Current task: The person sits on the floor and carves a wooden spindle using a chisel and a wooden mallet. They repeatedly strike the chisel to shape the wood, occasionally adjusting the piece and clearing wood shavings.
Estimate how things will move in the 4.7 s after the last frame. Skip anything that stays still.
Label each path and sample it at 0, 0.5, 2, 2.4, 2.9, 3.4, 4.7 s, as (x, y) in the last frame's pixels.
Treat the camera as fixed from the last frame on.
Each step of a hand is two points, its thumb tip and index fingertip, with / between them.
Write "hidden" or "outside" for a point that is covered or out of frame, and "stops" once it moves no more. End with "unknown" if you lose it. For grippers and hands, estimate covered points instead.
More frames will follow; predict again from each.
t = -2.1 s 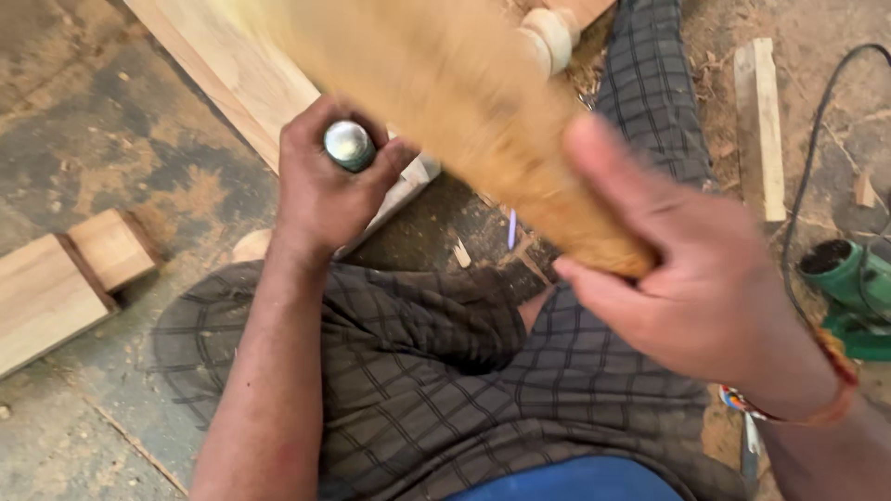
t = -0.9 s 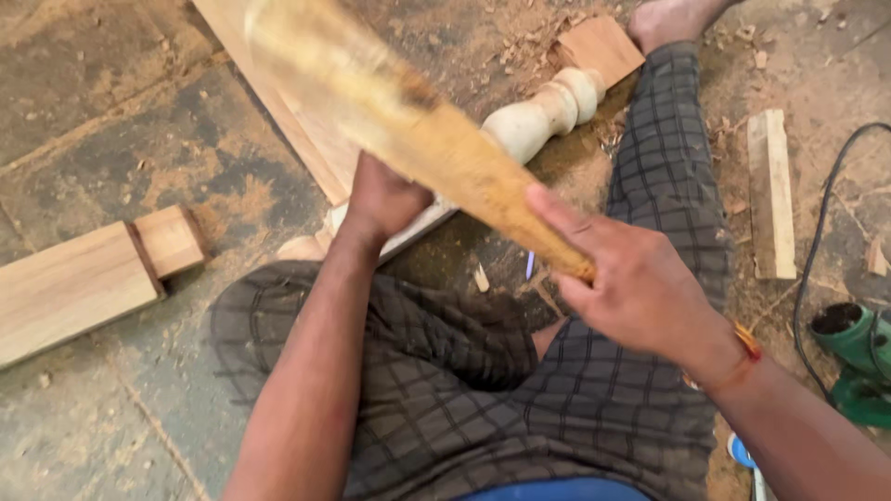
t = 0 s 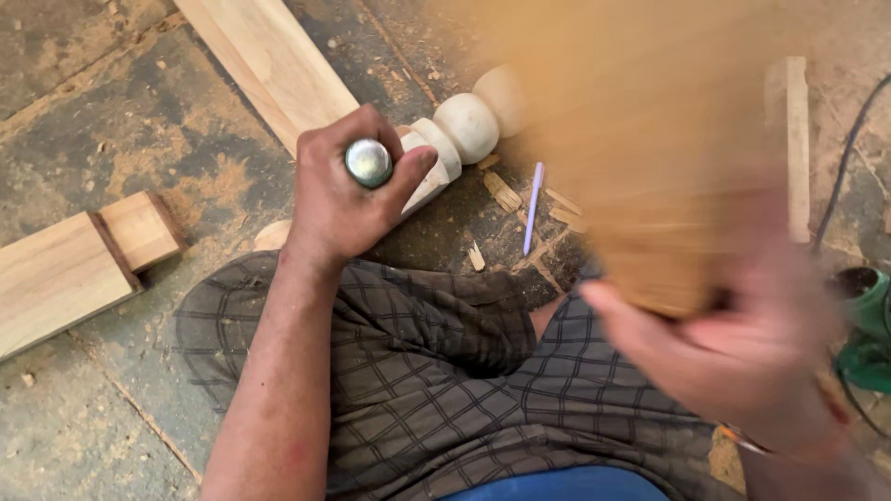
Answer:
wooden mallet: (647, 139) (512, 130) (520, 114) (468, 70) (510, 152) (532, 177) (584, 37)
green-handled chisel: (368, 163) (357, 155) (341, 152) (351, 152) (400, 214) (357, 114) (429, 112)
left hand: (421, 155)/(389, 167) (406, 152)/(395, 154) (393, 150)/(371, 156) (398, 151)/(373, 158) (445, 193)/(411, 192) (416, 118)/(388, 134) (472, 125)/(453, 108)
right hand: (594, 278)/(651, 188) (596, 288)/(699, 159) (557, 260)/(601, 113) (585, 267)/(627, 132) (569, 272)/(573, 172) (557, 289)/(573, 208) (619, 249)/(713, 116)

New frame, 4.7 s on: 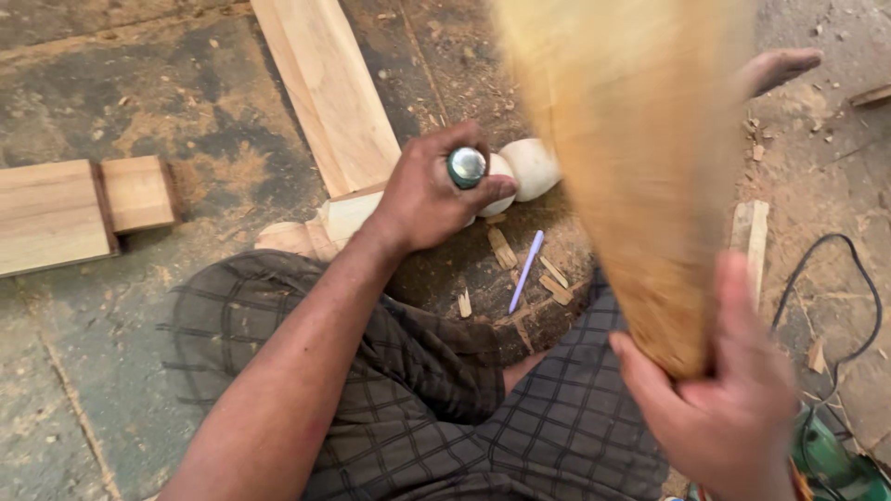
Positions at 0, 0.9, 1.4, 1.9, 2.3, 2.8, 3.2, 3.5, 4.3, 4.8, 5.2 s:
wooden mallet: (640, 160) (870, 325) (534, 162) (602, 161) (703, 197) (520, 186) (765, 173) (477, 176) (604, 187) (422, 187) (419, 182)
green-handled chisel: (466, 168) (447, 164) (468, 230) (416, 144) (430, 196) (427, 189) (432, 177) (442, 240) (390, 193) stops
left hand: (503, 191)/(488, 171) (493, 192)/(465, 182) (501, 224)/(488, 210) (470, 139)/(446, 149) (478, 208)/(450, 207) (464, 218)/(465, 186) (466, 200)/(449, 178) (477, 248)/(446, 243) (457, 200)/(423, 209) (446, 222)/(439, 177) (431, 218)/(426, 179)
right hand: (627, 341)/(737, 256) (704, 326)/(753, 298) (590, 347)/(639, 250) (598, 347)/(670, 251) (615, 362)/(710, 275) (582, 352)/(625, 273) (610, 322)/(672, 242) (575, 340)/(589, 248) (590, 357)/(667, 262) (555, 361)/(586, 268) (549, 350)/(564, 268)

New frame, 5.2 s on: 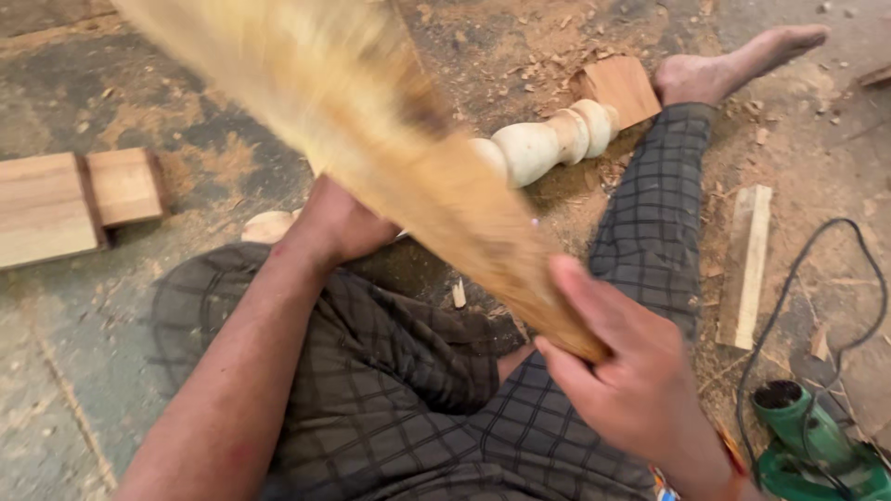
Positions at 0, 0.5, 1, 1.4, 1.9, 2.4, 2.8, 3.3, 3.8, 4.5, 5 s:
wooden mallet: (404, 167) (521, 252) (481, 338) (524, 348) (524, 348) (524, 348) (524, 348) (524, 348) (515, 319) (515, 318) (692, 287)
green-handled chisel: (380, 174) (381, 171) (320, 187) (423, 286) (672, 368) (648, 349) hidden hidden hidden hidden hidden
green-handled chisel: hidden hidden (665, 431) (665, 431) (665, 431) (654, 401) (671, 242) (389, 114) (362, 99) (378, 143) (392, 179)
left hand: (421, 205)/(416, 165) (446, 189)/(420, 196) (374, 168)/(362, 176) (475, 237)/(480, 222) (333, 211)/(331, 213) (384, 220)/(377, 215) (533, 219)/(522, 170) (491, 183)/(449, 171) (458, 133)/(428, 100) (478, 168)/(444, 110) (461, 193)/(444, 172)
right hand: (539, 337)/(550, 252) (547, 411)/(568, 321) (515, 458)/(526, 376) (485, 370)/(492, 328) (668, 399)/(684, 408) (622, 423)/(636, 411) (639, 315)/(640, 284) (546, 299)/(551, 270) (527, 339)/(544, 305) (511, 357)/(540, 309) (724, 268)/(739, 210)

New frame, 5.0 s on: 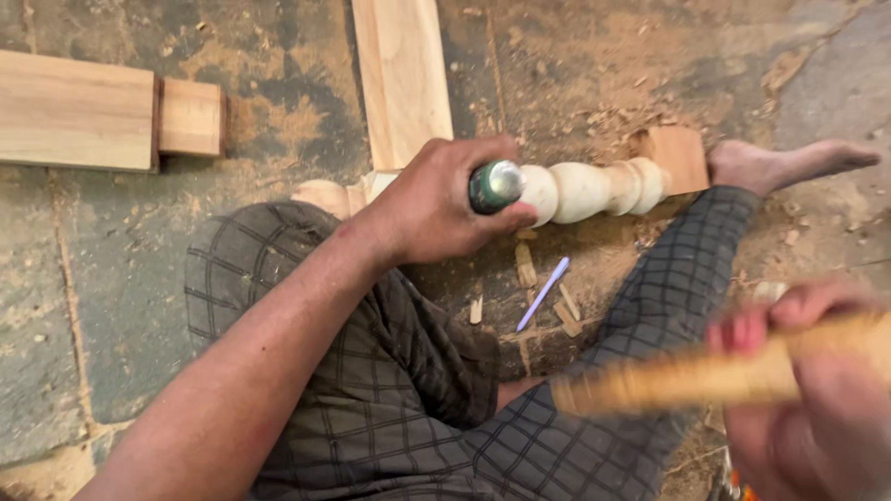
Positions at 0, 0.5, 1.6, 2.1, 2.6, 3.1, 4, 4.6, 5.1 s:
wooden mallet: (752, 369) (789, 310) (527, 343) (521, 340) (534, 355) stops
green-handled chisel: (494, 186) (476, 196) (366, 189) (416, 136) (314, 105) (303, 63) (303, 82) (301, 91) (356, 88)
left hand: (528, 217)/(515, 192) (507, 224)/(496, 203) (394, 204)/(360, 193) (444, 166)/(414, 154) (323, 99)/(287, 95) (363, 104)/(324, 104) (348, 97)/(309, 87) (334, 104)/(293, 88) (394, 132)/(358, 123)
right hand: (783, 358)/(804, 306) (668, 298)/(726, 267) (511, 437)/(514, 398) (517, 408)/(551, 357) (445, 246)/(437, 221) (468, 227)/(469, 225) (462, 233)/(457, 224) (465, 232)/(460, 227) (580, 146)/(662, 75)

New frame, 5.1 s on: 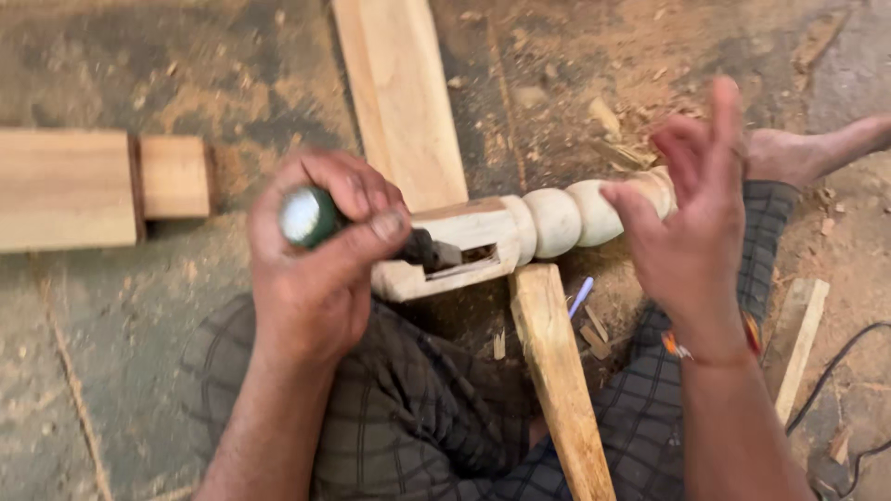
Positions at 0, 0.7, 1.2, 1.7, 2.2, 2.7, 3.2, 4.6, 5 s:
wooden mallet: (564, 390) (564, 390) (564, 390) (564, 390) (564, 390) (564, 390) (561, 393) (671, 265) (671, 327)
green-handled chisel: (355, 232) (477, 222) (558, 211) (622, 203) (539, 176) (527, 253) (527, 275) (497, 228) (623, 212)
left hand: (401, 220)/(358, 217) (555, 250)/(520, 229) (518, 276)/(509, 243) (641, 239)/(649, 211) (623, 224)/(578, 204) (594, 282)/(562, 259) (570, 300)/(545, 276) (550, 246)/(532, 232) (622, 254)/(625, 232)
right hand: (612, 192)/(710, 109) (651, 261)/(650, 239) (334, 329)/(423, 290) (682, 218)/(650, 207) (480, 329)/(489, 296) (593, 366)/(595, 352) (561, 396)/(567, 375) (678, 368)/(729, 299) (634, 412)/(658, 377)

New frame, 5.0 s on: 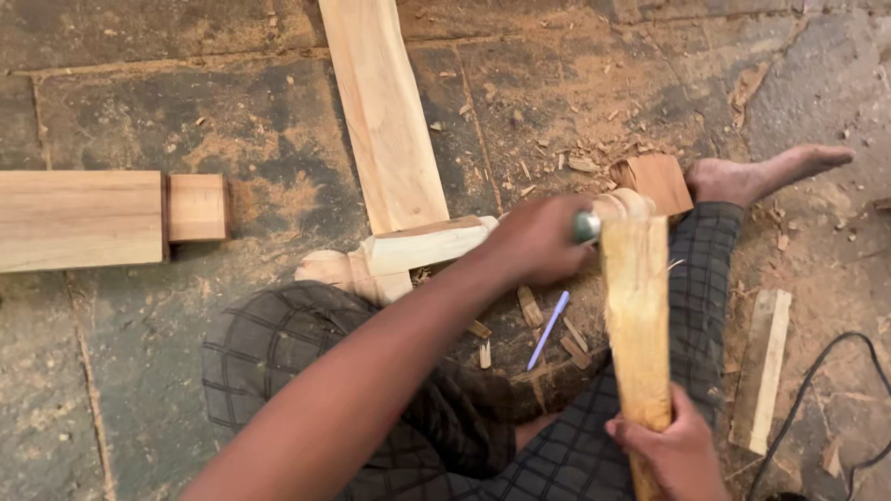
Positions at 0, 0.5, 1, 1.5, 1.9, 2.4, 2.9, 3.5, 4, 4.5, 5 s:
wooden mallet: (640, 334) (592, 370) (614, 364) (602, 361) (595, 367) (594, 365) (626, 369) (623, 295) (610, 347) (617, 350) (642, 310)
green-handled chisel: (582, 227) (533, 241) (554, 246) (592, 193) (442, 289) (404, 293) (578, 250) (566, 253) (556, 229) (464, 299) (600, 288)
left hand: (584, 263)/(586, 245) (552, 270)/(544, 259) (560, 274)/(550, 254) (624, 236)/(594, 215) (501, 312)/(471, 299) (473, 324)/(436, 312) (591, 289)/(585, 263) (574, 280)/(550, 278) (585, 267)/(565, 248) (510, 324)/(479, 313) (595, 321)/(586, 305)
right hand: (617, 422)/(639, 389) (577, 459)/(593, 436) (580, 454)/(589, 437) (568, 438)/(582, 428) (570, 450)/(583, 435) (569, 450)/(584, 433) (601, 467)/(608, 454) (599, 412)/(623, 371) (577, 447)/(588, 417) (591, 465)/(598, 437) (612, 465)/(616, 433)

